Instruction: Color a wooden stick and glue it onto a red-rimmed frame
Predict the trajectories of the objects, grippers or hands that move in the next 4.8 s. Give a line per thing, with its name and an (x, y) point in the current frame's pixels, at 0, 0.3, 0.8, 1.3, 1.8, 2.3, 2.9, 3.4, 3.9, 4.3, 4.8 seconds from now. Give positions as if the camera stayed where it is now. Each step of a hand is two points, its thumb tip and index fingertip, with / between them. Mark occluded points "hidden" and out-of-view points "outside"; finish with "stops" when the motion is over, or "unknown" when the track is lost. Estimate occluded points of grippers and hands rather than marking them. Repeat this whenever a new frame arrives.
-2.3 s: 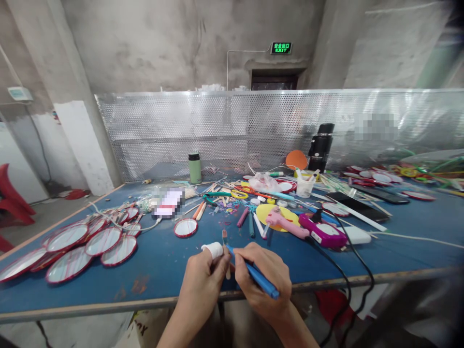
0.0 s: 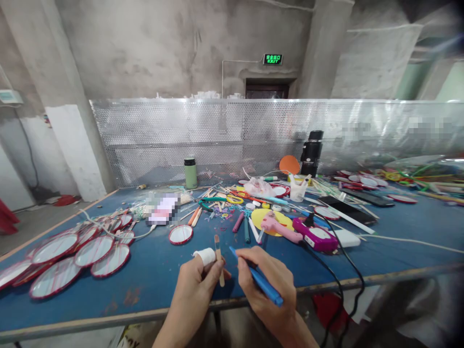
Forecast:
wooden craft stick: (219, 260) (220, 257) (219, 260) (220, 258) (220, 259) (220, 259) (220, 258) (220, 253) (230, 253) (227, 252) (228, 256)
blue marker: (257, 276) (274, 233) (238, 225) stops
white marker with pink end: (254, 229) (254, 229) (254, 229) (254, 229) (254, 229) (256, 230) (250, 207) (275, 253) (267, 246) (271, 253) (266, 270)
left hand: (225, 257)/(226, 276) (225, 255)/(227, 266) (223, 257)/(224, 275) (222, 259)/(224, 274) (223, 260)/(225, 276) (223, 259)/(225, 275) (222, 258)/(225, 274) (224, 255)/(225, 266) (240, 254)/(238, 273) (238, 251)/(233, 270) (238, 255)/(235, 275)
right hand: (245, 259)/(237, 258) (263, 227)/(255, 221) (231, 218)/(230, 209) (232, 218)/(230, 210) (264, 214)/(265, 220) (249, 226)/(253, 221) (249, 208)/(252, 212) (269, 233)/(259, 228) (274, 228)/(270, 232) (256, 240)/(250, 238) (251, 254)/(243, 257)

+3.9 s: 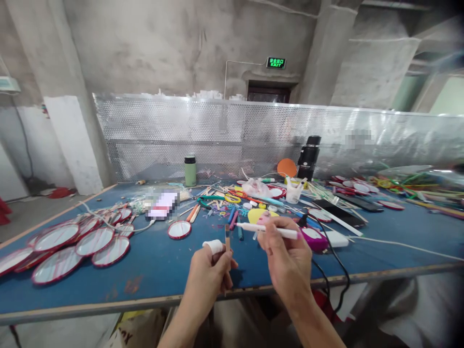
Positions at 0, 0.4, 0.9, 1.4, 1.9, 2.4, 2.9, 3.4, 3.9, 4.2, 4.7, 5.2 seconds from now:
white marker with pink end: (266, 230) (263, 241) (261, 258) (258, 260) (259, 260) (258, 260) (260, 261) (258, 263) stops
right hand: (270, 224)/(266, 228) (253, 236)/(247, 234) (247, 248)/(240, 251) (245, 252)/(237, 255) stops

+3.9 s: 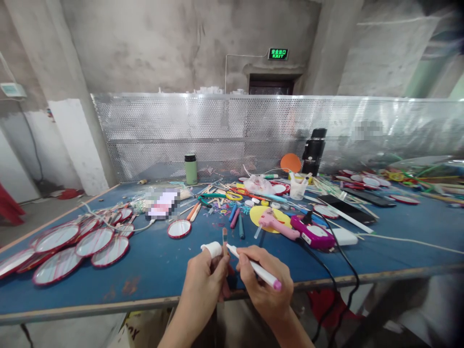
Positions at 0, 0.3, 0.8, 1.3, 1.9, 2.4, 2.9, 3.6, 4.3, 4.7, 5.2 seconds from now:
blue marker: (235, 218) (235, 218) (235, 218) (235, 218) (235, 218) (235, 218) (235, 218) (234, 205) (256, 244) (254, 247) (251, 248)
white marker with pink end: (254, 267) (256, 266) (257, 267) (254, 266) (254, 269) (229, 243) (232, 257) stops
left hand: (234, 252)/(229, 272) (233, 252)/(229, 271) (234, 251)/(229, 271) (234, 252)/(230, 271) (236, 249)/(231, 271) (229, 244)/(224, 264) (227, 248)/(226, 266) (226, 247)/(225, 265) (228, 248)/(227, 267) stops
right hand: (245, 254)/(238, 256) (245, 253)/(238, 257) (246, 253)/(239, 256) (245, 254)/(237, 257) (246, 257)/(238, 257) (232, 254)/(224, 254) (248, 207)/(248, 213) (237, 204)/(234, 204) (248, 237)/(247, 242) (244, 243)/(241, 246) (243, 243)/(240, 247)

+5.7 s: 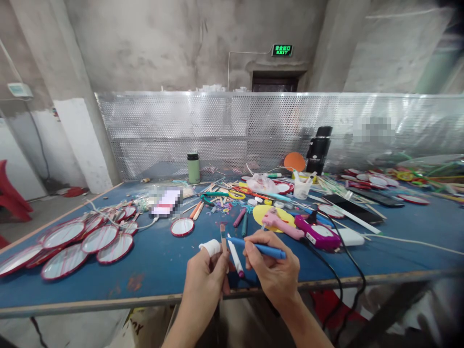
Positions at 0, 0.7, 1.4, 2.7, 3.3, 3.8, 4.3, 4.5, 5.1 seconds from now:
blue marker: (257, 247) (256, 247) (257, 248) (262, 215) (236, 223) (236, 212) stops
white marker with pink end: (235, 256) (235, 256) (235, 256) (235, 256) (235, 256) (234, 256) (282, 226) (268, 237) (259, 262)
right hand: (247, 242)/(244, 246) (246, 242)/(244, 248) (247, 243)/(245, 248) (253, 212)/(248, 208) (235, 220)/(234, 221) (235, 258)/(236, 261) (272, 224)/(266, 221) (253, 230)/(250, 230) (244, 252)/(236, 251)

